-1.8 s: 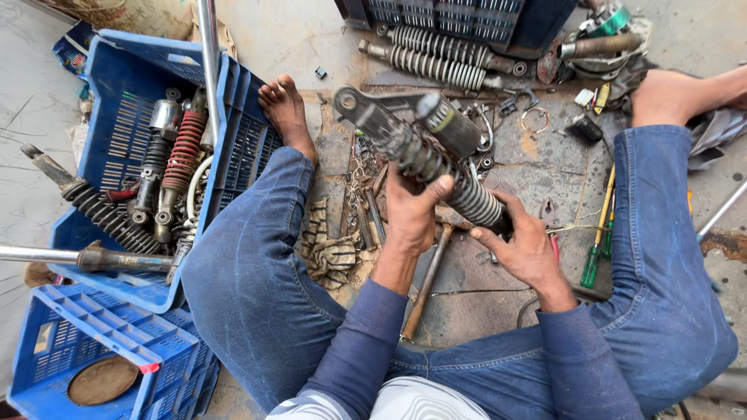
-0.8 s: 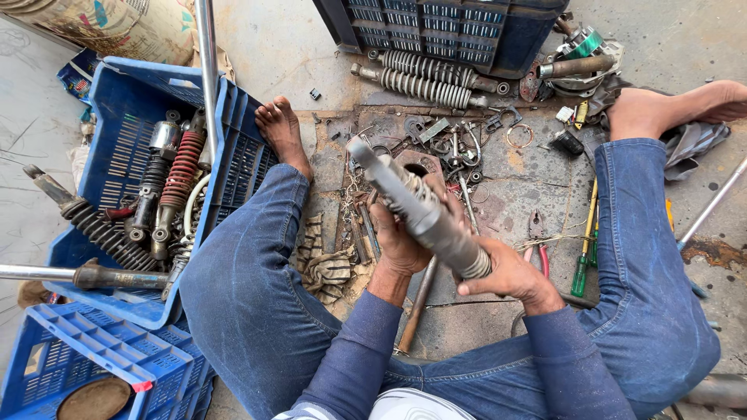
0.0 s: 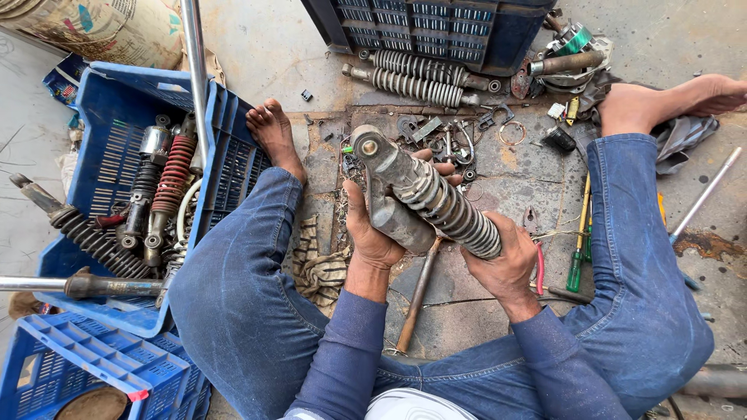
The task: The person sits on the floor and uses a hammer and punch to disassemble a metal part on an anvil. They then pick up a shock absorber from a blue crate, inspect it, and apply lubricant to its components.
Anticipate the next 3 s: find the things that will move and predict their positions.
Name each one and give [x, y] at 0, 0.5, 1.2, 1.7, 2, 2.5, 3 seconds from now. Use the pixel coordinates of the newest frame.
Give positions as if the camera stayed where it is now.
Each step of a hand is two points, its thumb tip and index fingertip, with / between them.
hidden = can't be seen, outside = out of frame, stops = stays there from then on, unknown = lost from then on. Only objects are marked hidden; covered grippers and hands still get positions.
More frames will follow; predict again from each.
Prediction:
grey shock absorber with side reservoir: [430, 198] [428, 208] [427, 228] [438, 205] [426, 229] [421, 215] [400, 183]
left hand: [340, 185]/[428, 149] [344, 191]/[428, 161] [342, 228]/[415, 192] [370, 205]/[399, 174] [370, 217]/[401, 202] [379, 208]/[393, 197] [378, 182]/[371, 179]
right hand: [464, 242]/[486, 215] [464, 238]/[490, 214] [472, 243]/[499, 222] [478, 230]/[508, 211] [441, 247]/[463, 217] [431, 245]/[456, 203] [455, 228]/[489, 190]

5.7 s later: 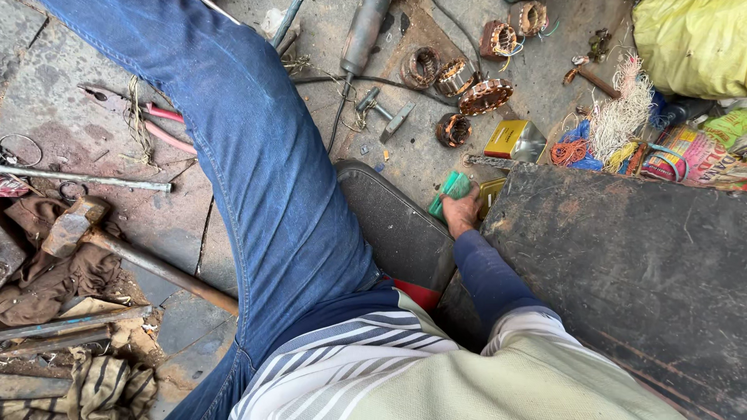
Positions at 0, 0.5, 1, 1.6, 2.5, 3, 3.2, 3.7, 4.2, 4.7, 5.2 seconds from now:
green hex key pouch: [451, 196] [447, 193] [414, 195] [425, 237] [425, 237] hidden hidden hidden hidden hidden hidden
right hand: [442, 197]/[475, 182] [462, 199]/[478, 184] [424, 192]/[433, 183] [390, 154]/[394, 143] unknown

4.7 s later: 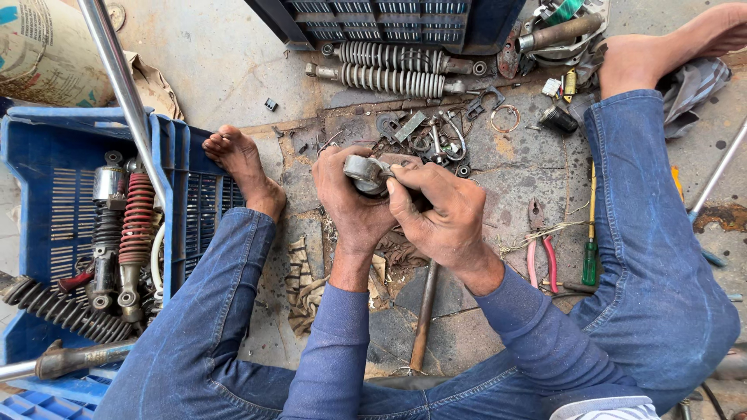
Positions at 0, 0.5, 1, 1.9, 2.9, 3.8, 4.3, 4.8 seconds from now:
grey shock absorber with side reservoir: [371, 178] [372, 180] [373, 181] [376, 183] [376, 169] [415, 169] [409, 218] [411, 243]
small metal hex key: [391, 170] [392, 171] [395, 171] [454, 170] [451, 159] hidden hidden [447, 184]
left hand: [405, 176]/[365, 152] [405, 173]/[367, 153] [406, 175]/[368, 156] [409, 181]/[376, 161] [410, 161]/[379, 149] [438, 182]/[378, 144] [411, 248]/[369, 210] [419, 267]/[372, 229]
right hand: [390, 183]/[397, 175] [389, 186]/[399, 180] [391, 191]/[402, 179] [393, 196]/[396, 183] [396, 181]/[396, 165] [449, 154]/[460, 150] [451, 168]/[456, 178] [443, 186]/[446, 199]

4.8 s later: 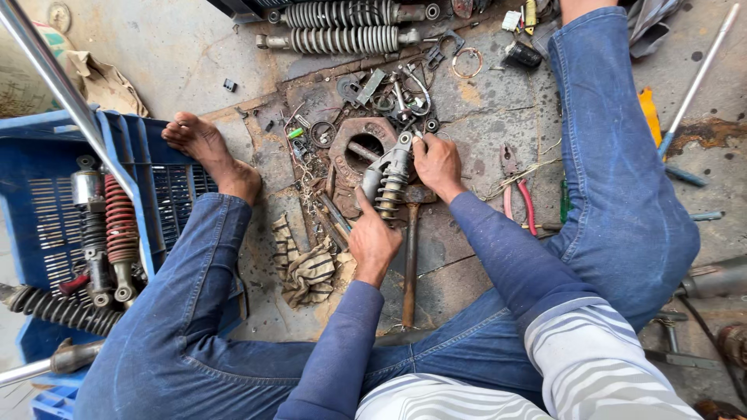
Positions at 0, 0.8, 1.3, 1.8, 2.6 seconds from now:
grey shock absorber with side reservoir: [388, 198] [384, 206] [382, 213] [385, 212] [381, 217]
left hand: [398, 221]/[347, 190] [388, 234]/[353, 183] stops

